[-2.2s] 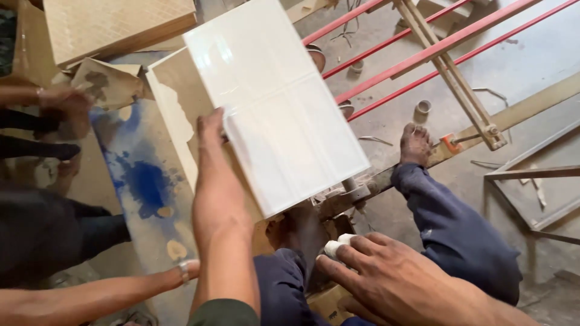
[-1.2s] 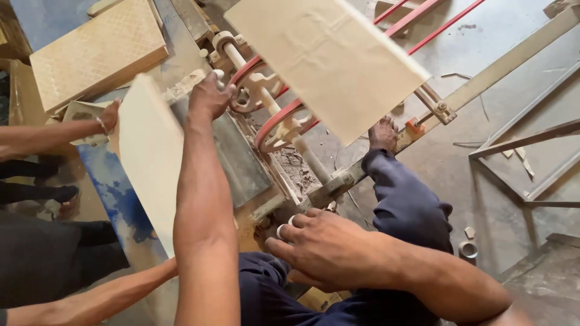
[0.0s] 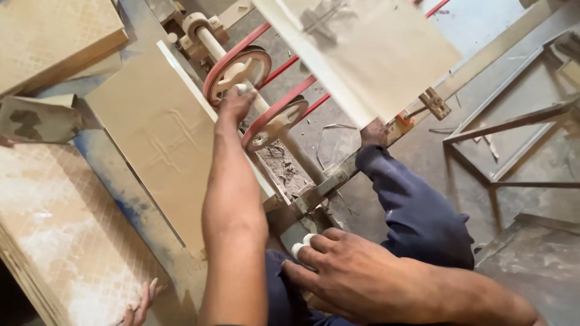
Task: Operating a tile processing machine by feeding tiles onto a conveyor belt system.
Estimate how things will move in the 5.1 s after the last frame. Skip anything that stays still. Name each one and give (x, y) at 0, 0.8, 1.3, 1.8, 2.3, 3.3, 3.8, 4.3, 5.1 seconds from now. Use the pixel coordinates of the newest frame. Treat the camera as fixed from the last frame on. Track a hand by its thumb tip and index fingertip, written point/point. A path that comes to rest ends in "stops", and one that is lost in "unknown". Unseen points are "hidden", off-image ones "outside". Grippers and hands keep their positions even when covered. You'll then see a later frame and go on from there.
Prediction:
tile with stained brown paper: (362, 50) (184, 160) (131, 174) (131, 174) hidden hidden hidden hidden hidden
tile with brown paper: hidden (456, 9) (456, 9) (234, 117) (183, 156) (106, 122) hidden hidden hidden
white-edged tile with brown paper: hidden hidden hidden hidden (428, 28) (212, 133) (195, 146) (171, 152) hidden
glossy white tile: hidden hidden hidden hidden hidden hidden (405, 36) (268, 89) (182, 145)
left hand: (253, 91)/(245, 90) (136, 157)/(136, 165) (218, 96)/(218, 100) (175, 123)/(191, 132) (134, 134)/(128, 141) (146, 151)/(153, 156) (195, 97)/(183, 99) (226, 94)/(223, 105) (191, 94)/(177, 98)
right hand: (313, 307)/(290, 266) (314, 324)/(289, 279) (315, 312)/(290, 268) (319, 317)/(293, 273) (312, 318)/(286, 271) (323, 317)/(292, 273) (321, 311)/(292, 264) stops

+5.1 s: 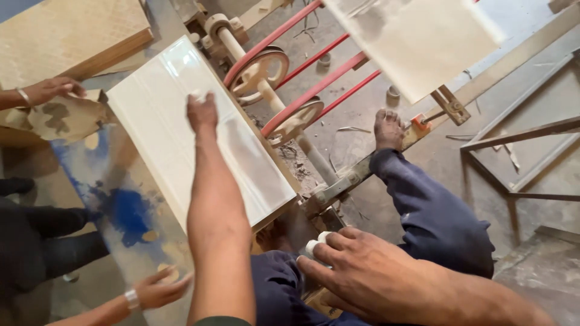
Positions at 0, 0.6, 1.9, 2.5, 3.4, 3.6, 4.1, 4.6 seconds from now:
glossy white tile: (201, 140) (159, 169) hidden hidden hidden hidden hidden hidden
tile with stained brown paper: (412, 38) (263, 107) (167, 143) hidden hidden hidden hidden hidden
tile with stained brown paper: hidden hidden (258, 110) (202, 146) (177, 144) (177, 144) (177, 144) hidden
tile with creased brown paper: hidden hidden hidden hidden (436, 39) (436, 39) (250, 109) (187, 139)
left hand: (211, 92)/(198, 96) (216, 102)/(211, 119) (212, 113)/(211, 125) (183, 111)/(161, 114) (228, 89)/(215, 86) (234, 90)/(223, 88) (221, 108)/(217, 115) (132, 147)/(122, 159)
right hand: (329, 305)/(303, 260) (326, 311)/(301, 266) (321, 309)/(300, 265) (320, 314)/(299, 265) (307, 306)/(284, 268) (311, 298)/(290, 266) (314, 314)/(291, 270) (315, 318)/(291, 272)

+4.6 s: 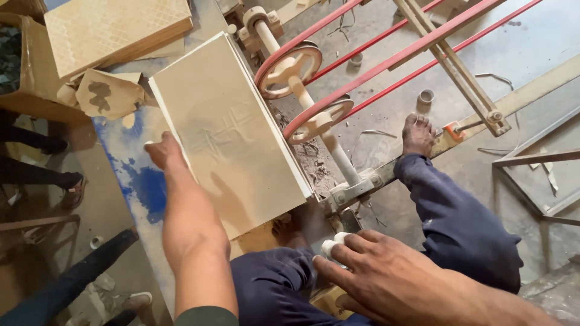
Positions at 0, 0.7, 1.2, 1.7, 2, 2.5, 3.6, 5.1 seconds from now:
white-edged tile with brown paper: hidden hidden hidden hidden hidden outside (292, 102) (180, 109)
left hand: (168, 133)/(157, 144) (237, 121)/(235, 125) (241, 132)/(237, 131) (249, 121)/(243, 124) (261, 92)/(253, 88) (263, 95)/(254, 91) (245, 112)/(245, 118) (213, 118)/(212, 124)
right hand: (342, 306)/(319, 260) (337, 288)/(315, 255) (337, 279)/(323, 256) (338, 286)/(320, 251) (339, 293)/(321, 251) (340, 294)/(323, 250) (340, 304)/(318, 260) (335, 302)/(316, 256)

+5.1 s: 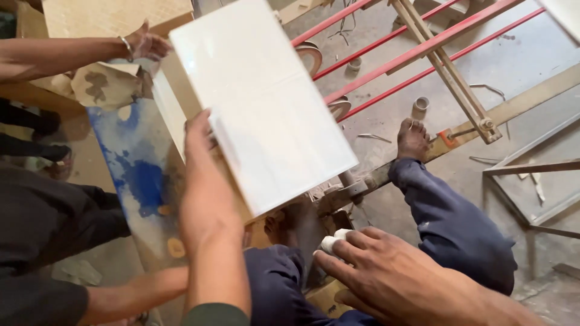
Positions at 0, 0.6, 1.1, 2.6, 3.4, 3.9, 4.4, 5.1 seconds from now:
glossy white tile: (263, 104) (213, 136) hidden hidden hidden hidden hidden hidden
tile with stained brown paper: (564, 16) (564, 16) (323, 85) (155, 100) hidden hidden hidden hidden
tile with stained brown paper: hidden hidden hidden (249, 117) (217, 128) (217, 128) hidden hidden
tile with creased brown paper: hidden hidden hidden (568, 20) (568, 20) (247, 114) (218, 123) (218, 123)
tile with layered brown paper: hidden hidden hidden hidden hidden outside outside (246, 103)
left hand: (211, 110)/(209, 117) (246, 67)/(239, 65) (277, 74)/(266, 66) (188, 130)/(179, 141) (294, 77)/(279, 79) (187, 124)/(175, 136) (254, 72)/(241, 71) (190, 112)/(190, 132)
right hand: (338, 301)/(319, 254) (356, 300)/(337, 258) (362, 295)/(338, 247) (343, 314)/(320, 267) (351, 291)/(328, 249) (354, 304)/(328, 258) (350, 295)/(326, 248) (347, 303)/(322, 259)

